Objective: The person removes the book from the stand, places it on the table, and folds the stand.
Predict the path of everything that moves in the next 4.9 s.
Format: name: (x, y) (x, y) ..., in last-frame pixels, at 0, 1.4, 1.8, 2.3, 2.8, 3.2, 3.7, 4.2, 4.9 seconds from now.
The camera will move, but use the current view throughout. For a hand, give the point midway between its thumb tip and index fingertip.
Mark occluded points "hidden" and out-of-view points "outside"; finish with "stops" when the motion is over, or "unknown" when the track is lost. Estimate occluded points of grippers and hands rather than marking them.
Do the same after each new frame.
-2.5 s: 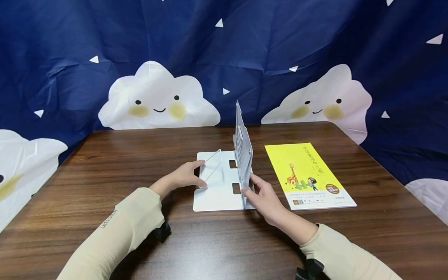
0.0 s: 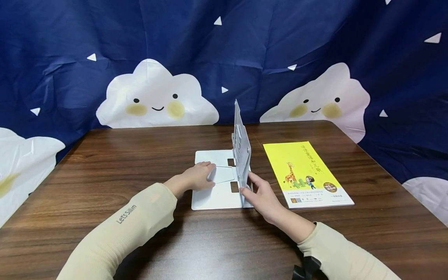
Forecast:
white folding book stand: (233, 170) (234, 167) (235, 166) (230, 166) (224, 165) (219, 165) (215, 167) (212, 169) (209, 173)
left hand: (221, 174) (244, 119) (249, 118) (241, 120) (224, 122) (211, 131) (196, 141) (188, 150) (180, 163)
right hand: (245, 178) (245, 178) (245, 178) (241, 178) (236, 179) (231, 181) (226, 185) (224, 188) (223, 192)

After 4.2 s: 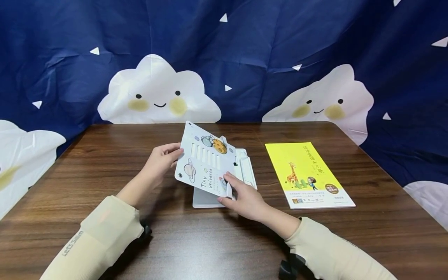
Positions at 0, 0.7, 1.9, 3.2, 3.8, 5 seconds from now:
white folding book stand: (214, 168) (211, 171) (211, 176) stops
left hand: (191, 148) (183, 161) (180, 175) stops
right hand: (227, 187) (225, 191) (225, 194) (244, 177) (244, 180) (236, 182)

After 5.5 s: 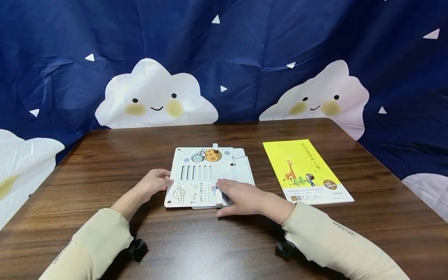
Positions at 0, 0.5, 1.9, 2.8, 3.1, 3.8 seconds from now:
right hand: (222, 198) (220, 197) (220, 149) (219, 152) (219, 152) (224, 151)

